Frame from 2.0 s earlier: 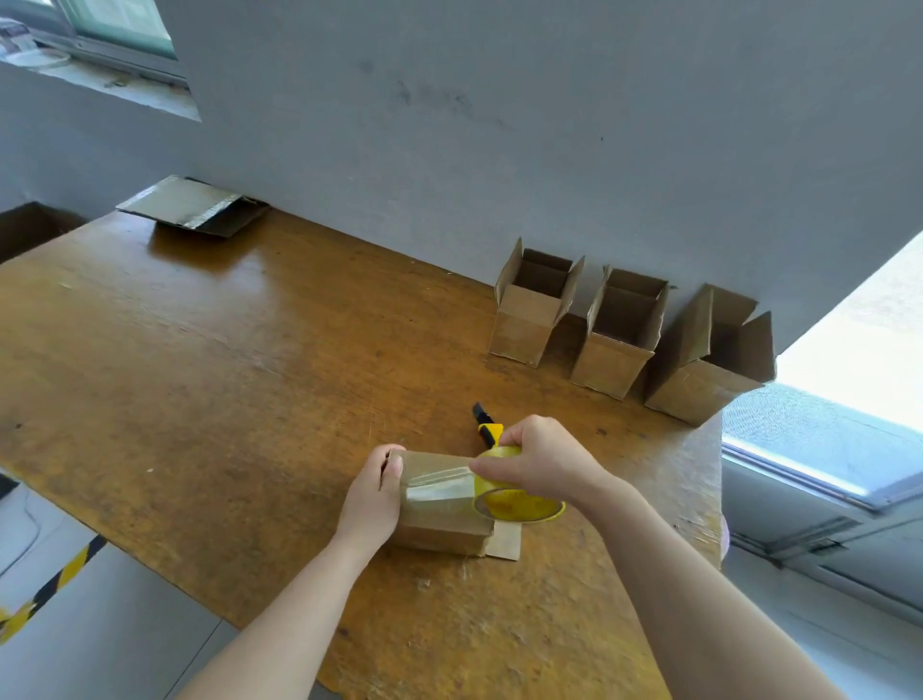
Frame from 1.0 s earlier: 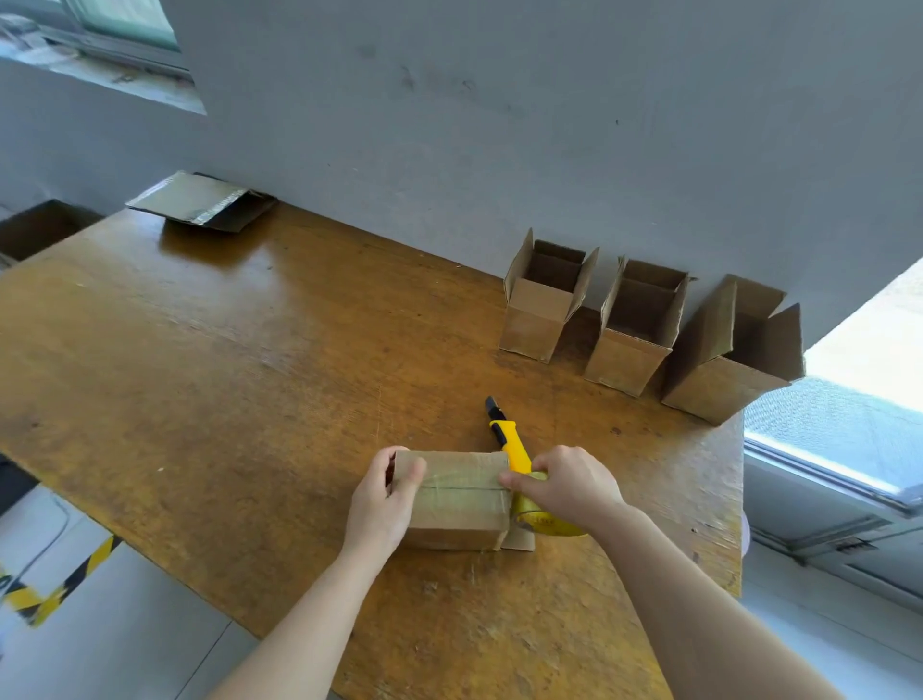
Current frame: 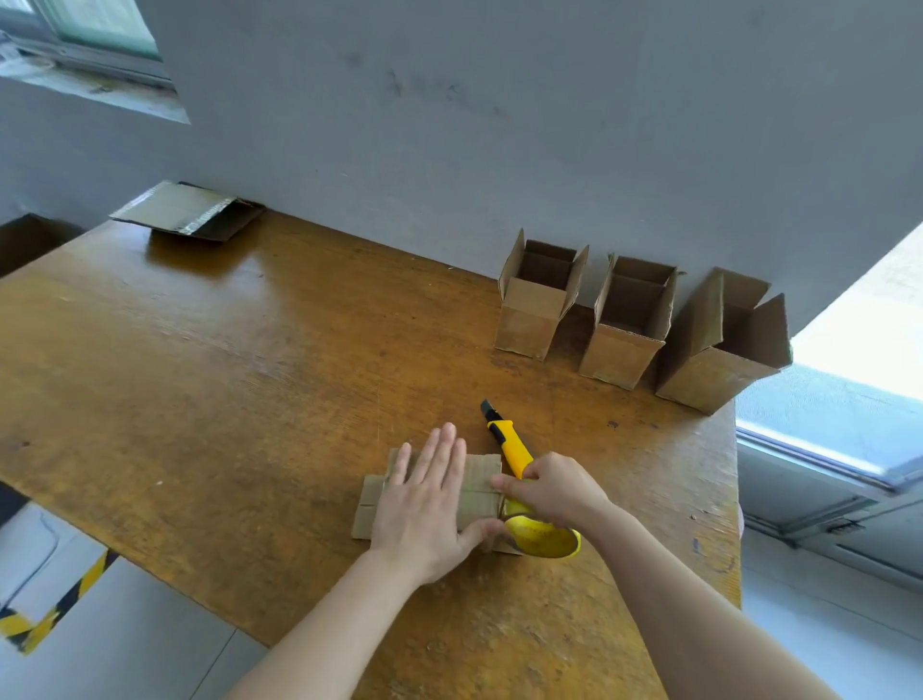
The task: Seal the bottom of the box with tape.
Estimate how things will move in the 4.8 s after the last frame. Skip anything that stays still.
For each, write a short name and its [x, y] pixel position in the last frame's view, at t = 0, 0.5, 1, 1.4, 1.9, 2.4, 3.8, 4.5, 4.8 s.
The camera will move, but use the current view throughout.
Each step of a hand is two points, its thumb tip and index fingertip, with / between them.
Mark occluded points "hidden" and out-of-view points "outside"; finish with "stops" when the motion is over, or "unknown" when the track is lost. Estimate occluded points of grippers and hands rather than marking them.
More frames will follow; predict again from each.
small narrow cardboard box: [450, 501] [414, 450] [387, 430] [383, 430] [388, 430] [385, 407] stops
yellow tape roll: [542, 528] [464, 512] [443, 511] [441, 512] [433, 503] [423, 507] [424, 497] stops
yellow and black utility knife: [513, 449] [513, 449] [513, 449] [513, 449] [513, 449] [513, 449] [507, 451] [465, 444] [450, 440]
left hand: [500, 519]/[458, 434] [417, 439]/[404, 402] [395, 423]/[389, 384] [418, 445]/[389, 381] [413, 448]/[396, 380] [366, 439]/[351, 418] [429, 474]/[367, 407] [433, 474]/[372, 407] [434, 475]/[375, 409]
right hand: [486, 474]/[531, 502] [451, 460]/[464, 490] [421, 467]/[432, 493] [412, 457]/[429, 481] [413, 472]/[427, 471] [405, 490]/[413, 484] [523, 477]/[521, 438] [441, 429]/[493, 454] [431, 425]/[491, 442]

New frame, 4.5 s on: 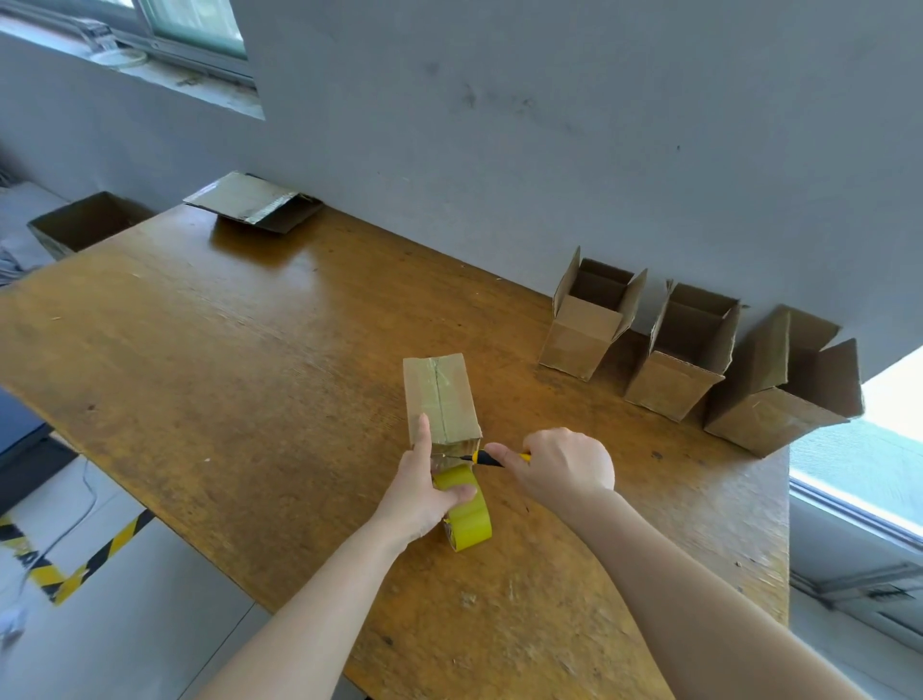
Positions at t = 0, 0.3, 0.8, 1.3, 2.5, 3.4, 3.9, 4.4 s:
yellow tape roll: [463, 508] [463, 509] [460, 508] [460, 506] [443, 517] stops
yellow and black utility knife: [516, 459] [502, 454] [559, 488] [622, 518] [622, 518] [569, 508] [527, 474] [506, 459]
left hand: [474, 484]/[418, 410] [475, 486]/[420, 413] [474, 484]/[422, 408] [473, 485]/[424, 409] [462, 500]/[416, 419] [460, 480]/[425, 405] stops
right hand: [487, 440]/[536, 472] [477, 435]/[536, 460] [537, 475]/[580, 491] [448, 450]/[452, 396] [431, 442]/[449, 410] [540, 511]/[555, 484] [520, 480]/[523, 472] [470, 449]/[482, 449]

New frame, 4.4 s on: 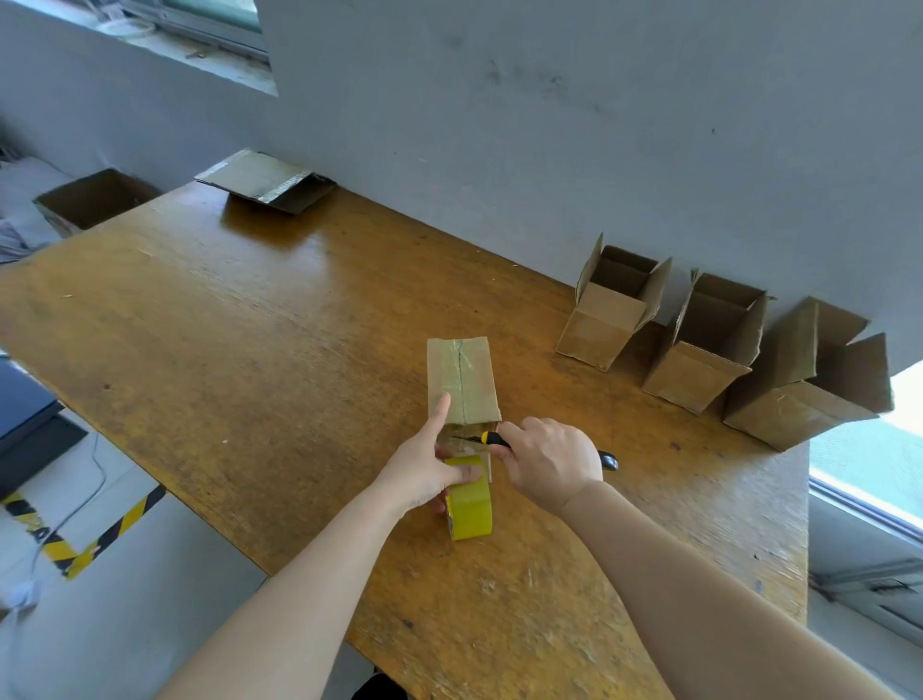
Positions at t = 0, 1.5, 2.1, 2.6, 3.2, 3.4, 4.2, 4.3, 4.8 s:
small narrow cardboard box: [461, 394] [459, 394] [455, 403] [460, 401] [463, 398] [448, 367] [458, 381] [464, 382] [450, 353]
yellow tape roll: [467, 498] [433, 497] [368, 502] [368, 485] stops
yellow and black utility knife: [534, 447] [615, 492] stops
left hand: [481, 469]/[444, 391] [457, 489]/[440, 384] [397, 457]/[415, 429] [451, 435]/[439, 367] [472, 434]/[435, 363] [454, 363]/[419, 349] [426, 381]/[427, 373] [423, 376]/[420, 360] [433, 341]/[427, 340]
right hand: [491, 437]/[502, 437] [450, 428]/[475, 357] [457, 442]/[457, 374] [458, 434]/[466, 368] [490, 437]/[501, 373] [484, 399]/[481, 357] [481, 382]/[505, 362] [484, 389]/[506, 375] [448, 365]/[457, 335]

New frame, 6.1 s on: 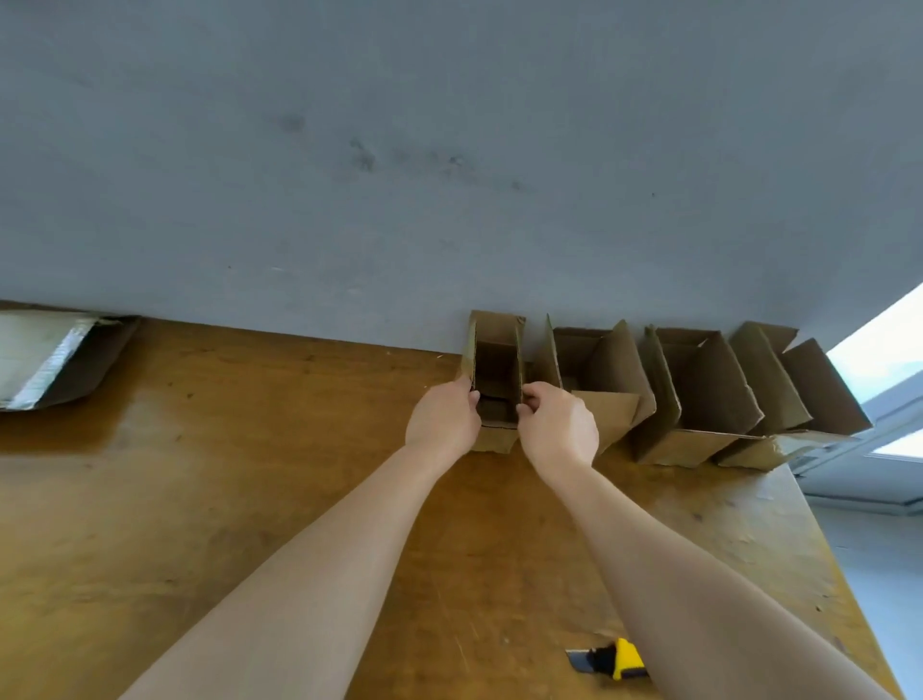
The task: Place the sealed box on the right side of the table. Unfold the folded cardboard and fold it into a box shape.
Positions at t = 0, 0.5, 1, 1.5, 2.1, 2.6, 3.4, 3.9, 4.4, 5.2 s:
cardboard box with ribbed flap: [55, 357] [55, 357] [55, 357] [55, 357] [55, 357] [33, 364] [39, 413] [60, 496] [252, 607] [536, 598]
left hand: [473, 392]/[465, 366] [429, 450]/[413, 426] [51, 657]/[38, 622] outside outside outside outside outside outside [505, 683]/[485, 663]
right hand: [525, 400]/[529, 378] [510, 444]/[521, 409] [255, 598]/[265, 526] outside outside [12, 391]/[67, 377] [49, 443]/[72, 433] [45, 600]/[68, 581] outside [618, 699]/[657, 639]

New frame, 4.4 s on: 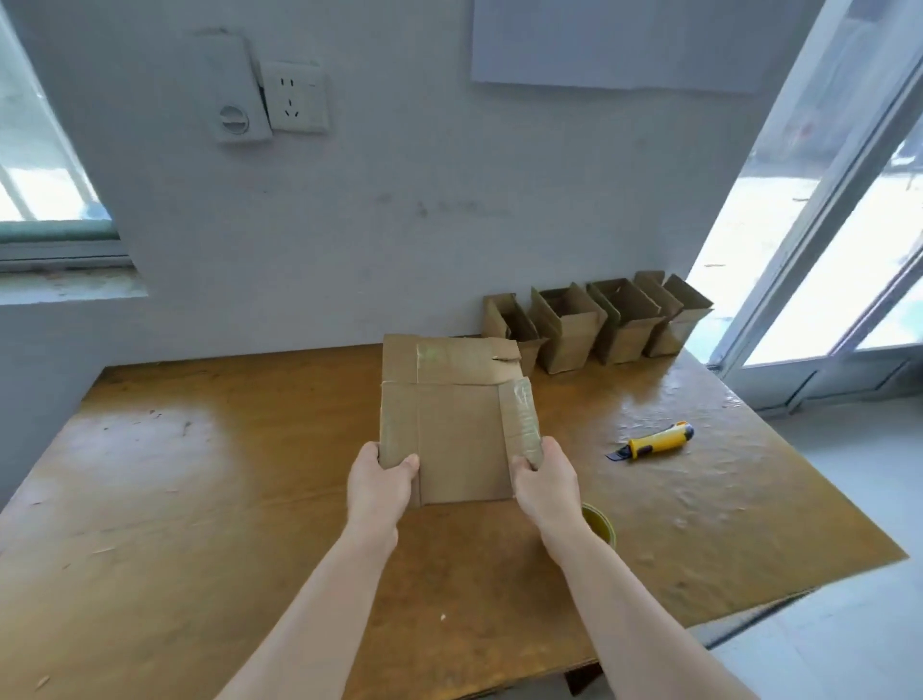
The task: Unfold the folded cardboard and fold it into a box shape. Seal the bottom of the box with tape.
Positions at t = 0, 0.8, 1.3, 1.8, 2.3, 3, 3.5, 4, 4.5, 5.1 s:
yellow tape roll: [597, 528] [597, 528] [597, 528] [597, 528] [597, 528] [597, 528] [597, 528] [590, 532] [620, 409] [623, 376]
cardboard box with ribbed flap: [456, 420] [602, 390] [604, 413] [597, 413] [596, 410] [593, 425] [595, 429] [588, 430] [603, 428] [614, 417]
left hand: [409, 452]/[399, 443] [589, 397]/[579, 391] [615, 400]/[588, 401] [546, 395]/[546, 403] [549, 387]/[529, 392] [558, 409]/[534, 403] [569, 421]/[566, 413] [552, 518]/[566, 507] [582, 407]/[595, 390] [566, 426]/[544, 389]
right hand: [521, 454]/[522, 457] [637, 408]/[646, 398] [596, 375]/[601, 348] [625, 390]/[610, 369] [620, 405]/[595, 382] [612, 410]/[583, 364] [592, 406]/[575, 402] [591, 424]/[571, 404] [601, 396]/[579, 390] [592, 369]/[607, 382]

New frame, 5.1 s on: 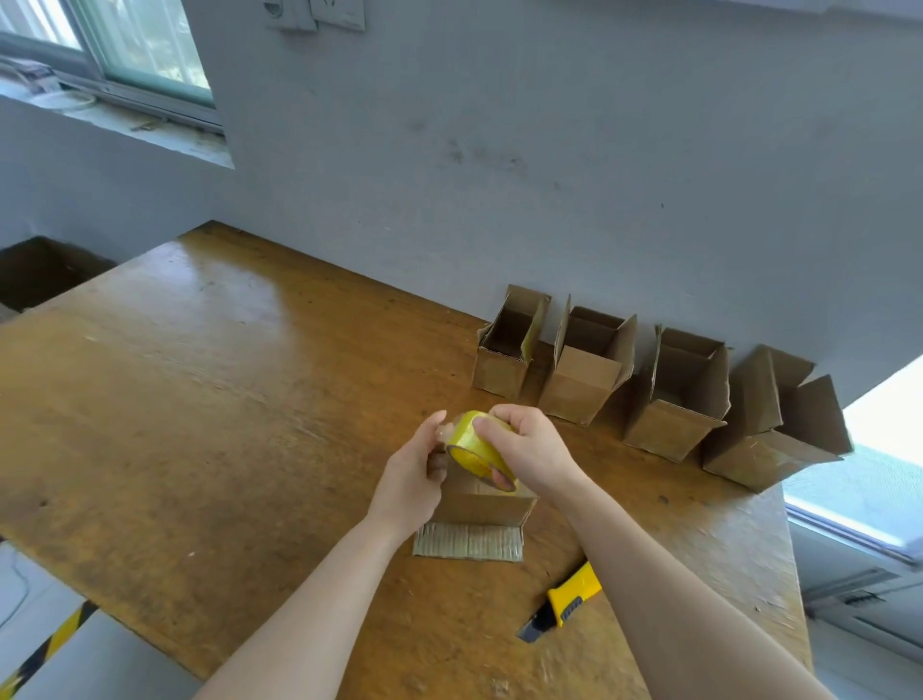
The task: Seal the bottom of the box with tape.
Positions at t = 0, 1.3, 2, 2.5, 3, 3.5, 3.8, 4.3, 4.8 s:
yellow tape roll: [480, 447] [474, 438] [477, 441] [479, 443] [481, 443] [495, 442] [543, 444] [589, 457] [591, 471]
cardboard box with ribbed flap: [476, 499] [476, 499] [476, 499] [476, 499] [486, 495] [495, 495] [500, 489] stops
left hand: [438, 469]/[442, 412] [403, 433]/[409, 447] [409, 449]/[413, 466] [409, 490]/[406, 488] [426, 422]/[432, 420] [442, 427]/[460, 430] stops
right hand: [477, 418]/[485, 445] [444, 414]/[479, 427] [443, 412]/[468, 425] [447, 413]/[471, 421] [447, 410]/[472, 422] [473, 406]/[498, 440] [501, 413]/[536, 440] [537, 420]/[567, 437] [542, 423]/[563, 431]

